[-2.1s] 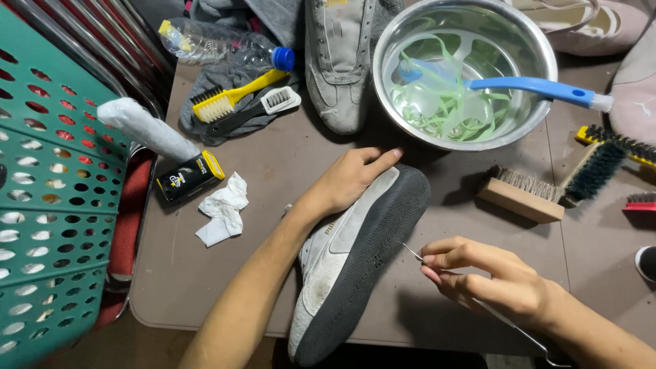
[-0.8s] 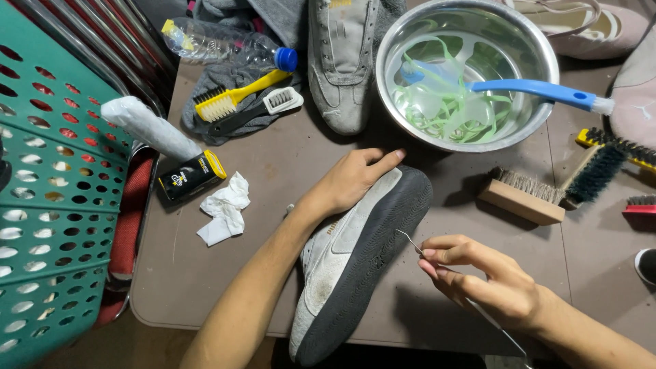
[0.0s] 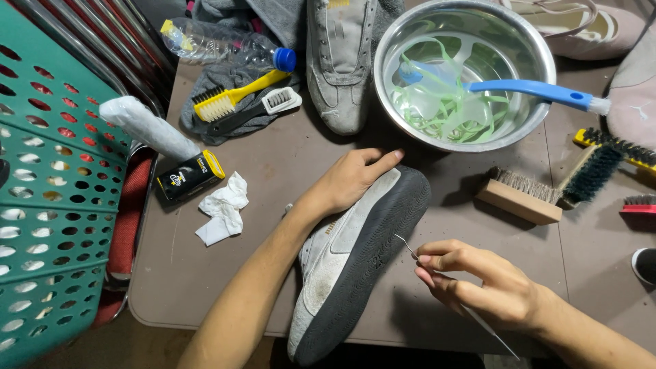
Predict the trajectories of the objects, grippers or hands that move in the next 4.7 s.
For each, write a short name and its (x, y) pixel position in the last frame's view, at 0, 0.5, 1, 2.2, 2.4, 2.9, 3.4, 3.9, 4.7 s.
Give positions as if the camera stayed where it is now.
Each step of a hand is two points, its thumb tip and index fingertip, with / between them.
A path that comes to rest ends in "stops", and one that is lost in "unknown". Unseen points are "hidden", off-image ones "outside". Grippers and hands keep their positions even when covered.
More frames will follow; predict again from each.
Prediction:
metal dental pick: (461, 303) (460, 304) (459, 304) (452, 320) (452, 322) (452, 324) (496, 289) (488, 289) (523, 304)
left hand: (402, 153)/(365, 174) (402, 154)/(366, 175) (402, 154)/(366, 174) (401, 154)/(365, 174) (401, 153)/(366, 176) (403, 153)/(366, 174) (397, 149)/(408, 178) (405, 158)/(419, 184) (402, 163)/(416, 181)
right hand: (428, 273)/(459, 285) (439, 285)/(427, 275) (436, 285)/(426, 275) (425, 300)/(423, 290) (444, 305)/(423, 296) (433, 304)/(426, 301) (455, 258)/(474, 265) (457, 256)/(444, 235) (500, 307)/(468, 278)

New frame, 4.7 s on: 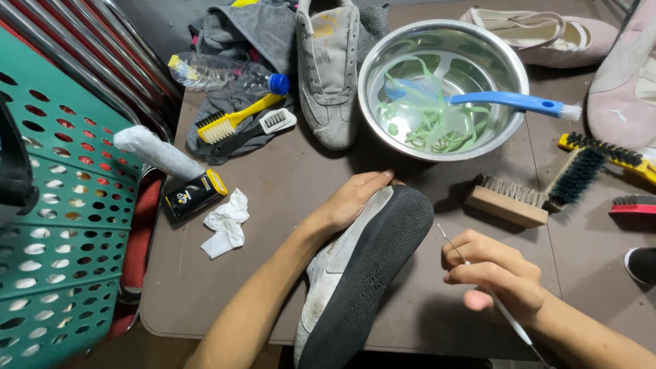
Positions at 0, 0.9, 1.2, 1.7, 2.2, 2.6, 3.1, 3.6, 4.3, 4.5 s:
metal dental pick: (495, 299) (464, 300) (458, 305) (455, 307) (461, 320) (458, 306) (456, 307) (458, 319) (494, 292) (492, 295)
left hand: (390, 173)/(405, 190) (392, 175)/(407, 193) (394, 176)/(406, 195) (396, 175)/(392, 201) (396, 176)/(385, 200) (397, 175)/(383, 200) (397, 175)/(380, 200) (397, 176)/(379, 199) (396, 176)/(395, 201) (395, 176)/(395, 201)
right hand: (472, 303)/(448, 278) (423, 276)/(417, 269) (420, 280)/(418, 273) (414, 277)/(422, 275) (422, 296)/(439, 297) (418, 279)/(435, 282) (416, 282)/(427, 273) (405, 301)/(423, 287) (430, 265)/(444, 259) (442, 263)/(433, 259)

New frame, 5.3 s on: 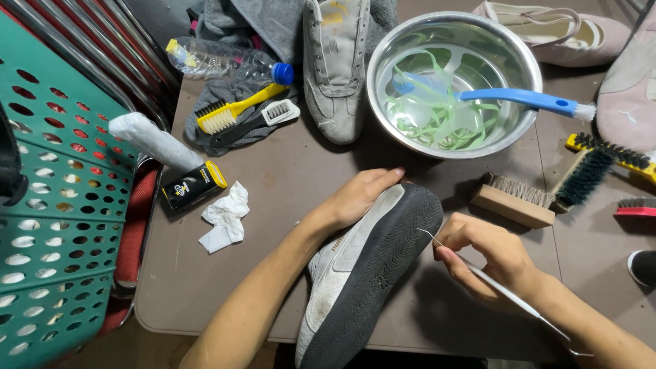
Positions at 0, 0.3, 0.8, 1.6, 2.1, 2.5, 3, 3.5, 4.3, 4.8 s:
left hand: (403, 172)/(399, 198) (403, 172)/(401, 197) (405, 173)/(389, 198) (405, 174)/(390, 199) (406, 173)/(387, 197) (405, 173)/(386, 197) (405, 173)/(388, 197) (405, 174)/(413, 198) stops
right hand: (442, 251)/(451, 259) (439, 258)/(444, 263) (437, 257)/(445, 264) (438, 260)/(447, 260) (442, 261)/(450, 261) (434, 262)/(442, 260) (436, 253)/(444, 254) (451, 238)/(461, 244) (445, 240)/(454, 244) (447, 248)/(458, 249)

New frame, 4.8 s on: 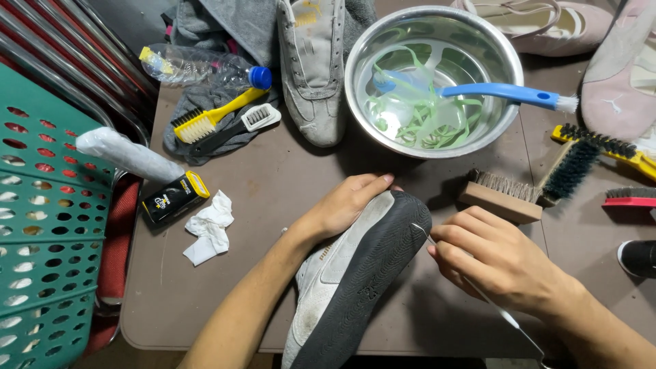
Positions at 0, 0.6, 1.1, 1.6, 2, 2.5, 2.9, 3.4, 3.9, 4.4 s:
metal dental pick: (481, 293) (483, 291) (475, 295) (493, 298) (491, 288) (472, 317) (458, 333) (430, 350) (439, 343) (439, 339)
right hand: (429, 251)/(441, 252) (426, 249)/(436, 249) (427, 250)/(441, 252) (438, 253)/(451, 257) (441, 236)/(456, 245) (422, 265)/(441, 275) (410, 285)/(428, 290) (387, 330)/(402, 327) (390, 314)/(404, 311) (389, 306)/(405, 306)

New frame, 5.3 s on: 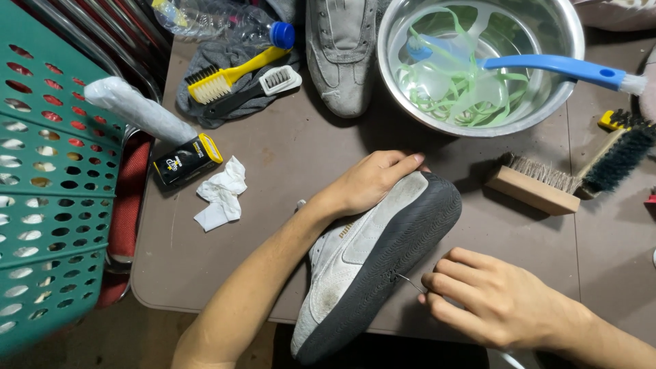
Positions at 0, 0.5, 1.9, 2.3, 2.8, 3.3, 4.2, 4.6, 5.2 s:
left hand: (422, 156)/(423, 186) (418, 154)/(395, 179) stops
right hand: (432, 306)/(438, 300) (416, 298)/(428, 297) (427, 301)/(444, 304) (415, 293)/(431, 294) (426, 296)/(442, 298) (422, 295)/(436, 296) (415, 315)/(390, 272) (414, 305)/(398, 274) (423, 293)/(438, 291)

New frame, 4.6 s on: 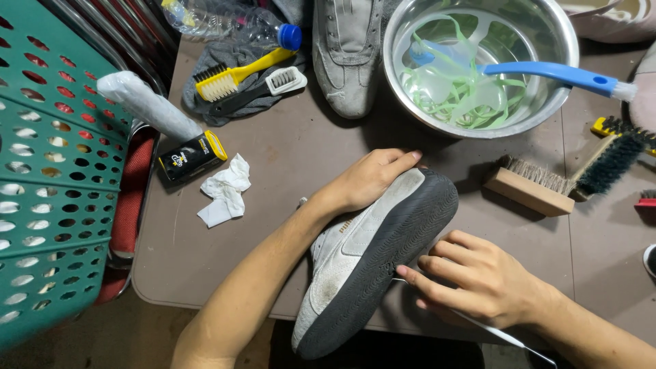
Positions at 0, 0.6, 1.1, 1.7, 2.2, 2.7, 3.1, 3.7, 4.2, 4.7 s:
gray sneaker with black sole: (369, 260) (369, 260) (369, 261) (369, 228) (366, 220) (367, 226) (367, 229) (395, 239) (356, 202) (358, 214)
metal dental pick: (477, 322) (482, 315) (477, 312) (405, 352) (412, 347) (425, 340) (412, 343) (530, 251) (585, 224) (629, 204)
left hand: (420, 153)/(397, 179) (420, 154)/(395, 177) (419, 153)/(410, 183) (377, 112)/(385, 132) (379, 117)/(388, 123) (380, 115)/(387, 131) (382, 114)/(395, 130) (337, 110)/(382, 116) (205, 171)/(231, 137) (188, 220)/(219, 163)
right hand: (416, 300)/(401, 269) (426, 288)/(439, 286) (425, 281)/(434, 279) (401, 324)/(414, 281) (409, 266)/(416, 266) outside/(403, 362) (447, 358)/(428, 337) (516, 232)/(509, 198) (549, 204)/(528, 171) (615, 198)/(571, 171)

